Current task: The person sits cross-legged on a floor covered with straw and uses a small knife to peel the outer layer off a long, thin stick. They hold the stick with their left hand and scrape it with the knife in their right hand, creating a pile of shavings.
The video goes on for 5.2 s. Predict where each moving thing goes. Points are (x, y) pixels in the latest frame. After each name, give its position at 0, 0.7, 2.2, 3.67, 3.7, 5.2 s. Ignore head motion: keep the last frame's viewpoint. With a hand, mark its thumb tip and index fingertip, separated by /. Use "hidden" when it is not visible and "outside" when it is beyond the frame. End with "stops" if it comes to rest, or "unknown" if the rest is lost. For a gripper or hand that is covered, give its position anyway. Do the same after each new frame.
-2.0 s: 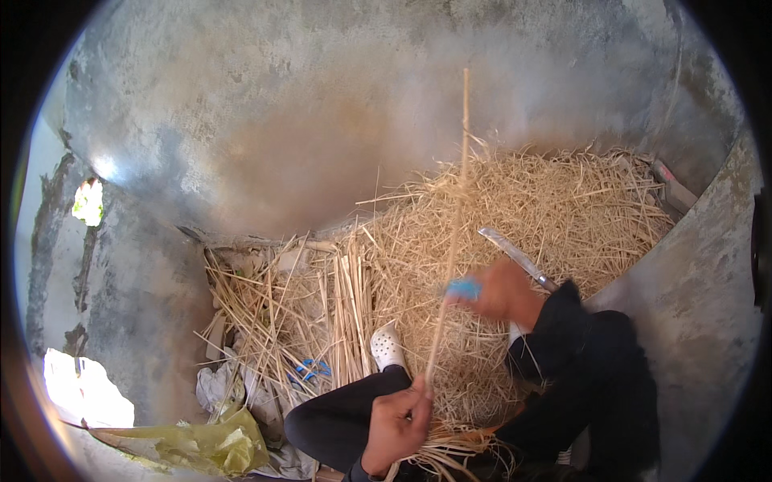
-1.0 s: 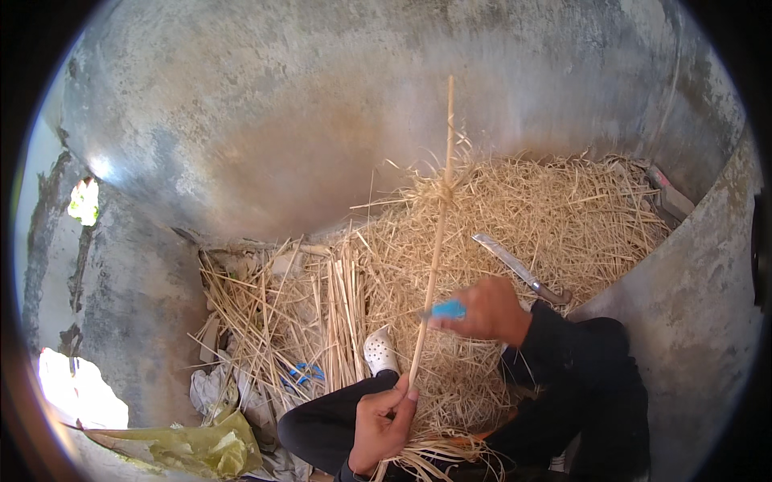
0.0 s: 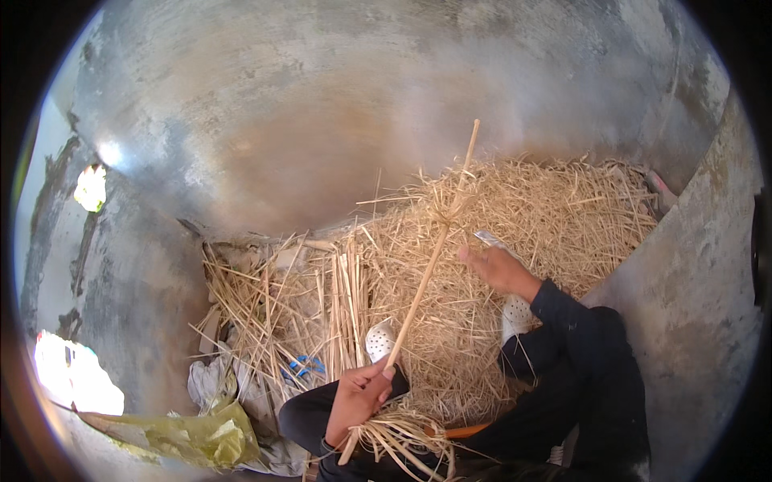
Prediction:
long thin bamboo stick with curled shavings: (420, 293) (403, 272) (422, 290) (252, 226) (259, 211) (329, 231)
small blue utility knife: (480, 255) (433, 284) (477, 245) (475, 375) stops
long steel knife with wooden handle: (511, 255) (511, 255) (511, 255) (511, 255) (511, 255) (455, 350)
left hand: (391, 370)/(399, 354) (390, 375)/(395, 352) (388, 382)/(398, 367) (189, 203)/(210, 199) (196, 191)/(218, 189) (296, 202)/(318, 218)
right hand: (462, 253)/(491, 275) (414, 295)/(453, 286) (459, 243)/(489, 264) (474, 317)/(481, 317) (480, 300)/(487, 301) (460, 382)/(468, 383)

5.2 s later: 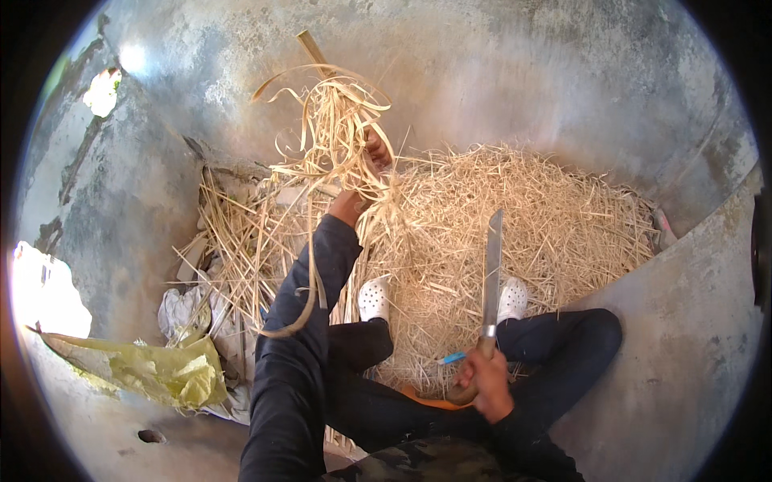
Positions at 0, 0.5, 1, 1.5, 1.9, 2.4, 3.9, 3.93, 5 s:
long thin bamboo stick with curled shavings: (372, 166) (389, 162) (390, 165) (381, 163) (385, 164) (385, 159) (366, 160) stops
long steel knife with wooden handle: (490, 307) (421, 269) (423, 268) (422, 272) (413, 285) (415, 265) (444, 308) (446, 311) (414, 275)
left hand: (347, 127)/(362, 151) (396, 162)/(396, 153) (397, 139)/(397, 147) (375, 133)/(376, 131) (381, 146)/(380, 143) (385, 131)/(386, 148) (337, 124)/(349, 138) (338, 123)/(352, 137) (335, 130)/(351, 152)
right hand: (465, 349)/(472, 352) (410, 303)/(415, 296) (420, 306)/(425, 303) (418, 320)/(421, 318) (412, 313)/(418, 309) (410, 301)/(415, 289) (440, 346)/(443, 344) (440, 347)/(443, 345) (410, 309)/(414, 303)

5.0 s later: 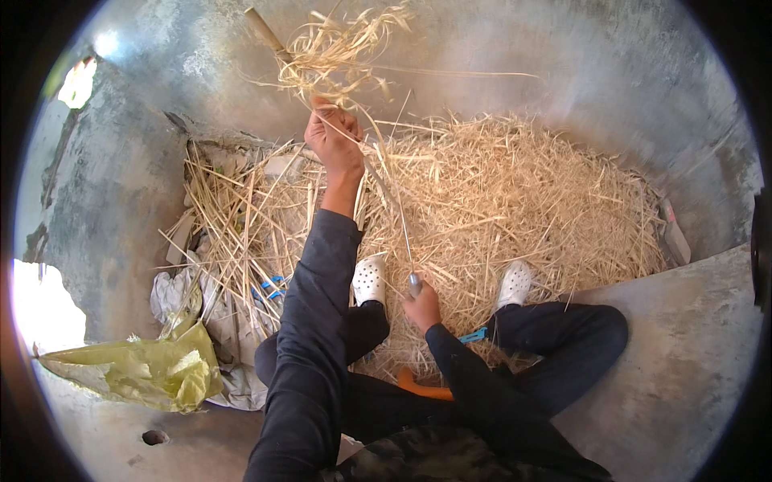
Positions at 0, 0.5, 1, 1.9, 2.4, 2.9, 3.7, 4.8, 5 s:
long thin bamboo stick with curled shavings: (357, 145) (368, 146) (377, 144) (367, 143) (341, 151) (361, 140) (351, 137) (353, 141) (341, 151)
long steel knife with wooden handle: (410, 259) (421, 263) (434, 274) (423, 268) (398, 255) (416, 252) (421, 275) (432, 292) (418, 274)
left hand: (316, 103)/(337, 127) (332, 100)/(354, 122) (344, 88)/(363, 111) (313, 99)/(341, 122) (293, 112)/(312, 131) (302, 102)/(331, 126) (303, 99)/(325, 115) (302, 93)/(327, 121) (306, 112)/(313, 132)
right hand: (406, 295)/(410, 288) (419, 297)/(424, 290) (431, 307)/(435, 304) (422, 312)/(425, 311) (398, 293)/(401, 286) (413, 295)/(417, 285) (418, 299)/(422, 296) (425, 318)/(425, 320) (414, 316)/(414, 318)

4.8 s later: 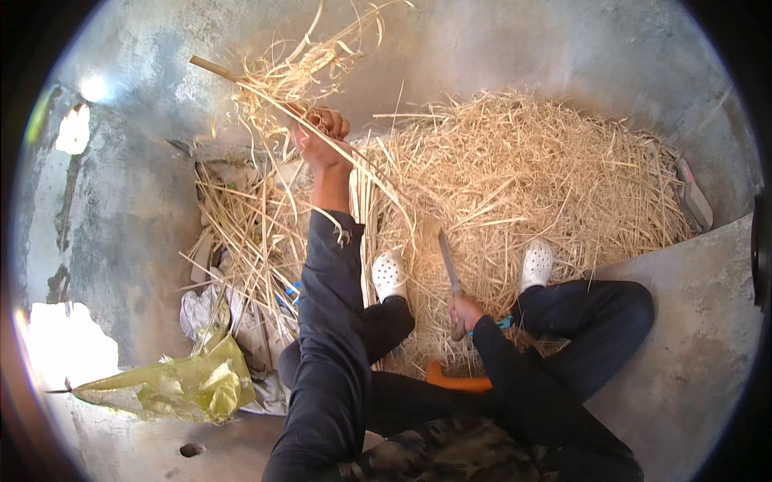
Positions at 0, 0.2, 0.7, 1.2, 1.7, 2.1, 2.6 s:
long thin bamboo stick with curled shavings: (344, 143) (335, 155) (317, 178) (326, 166) (333, 164) (343, 159) (350, 156)
long steel knife with wooden handle: (454, 282) (434, 266) (395, 249) (392, 242) (397, 248) (420, 261) (432, 264)
left hand: (285, 105)/(314, 128) (294, 123)/(304, 141) (262, 153)/(281, 171) (270, 141)/(290, 161) (290, 141)/(301, 157) (296, 130)/(314, 145) (306, 129)/(317, 140)
right hand: (449, 308)/(449, 311) (434, 309)/(434, 311) (402, 286)/(403, 274) (401, 287)/(403, 274) (408, 287)/(412, 277) (427, 294)/(431, 285) (437, 299)/(442, 291)

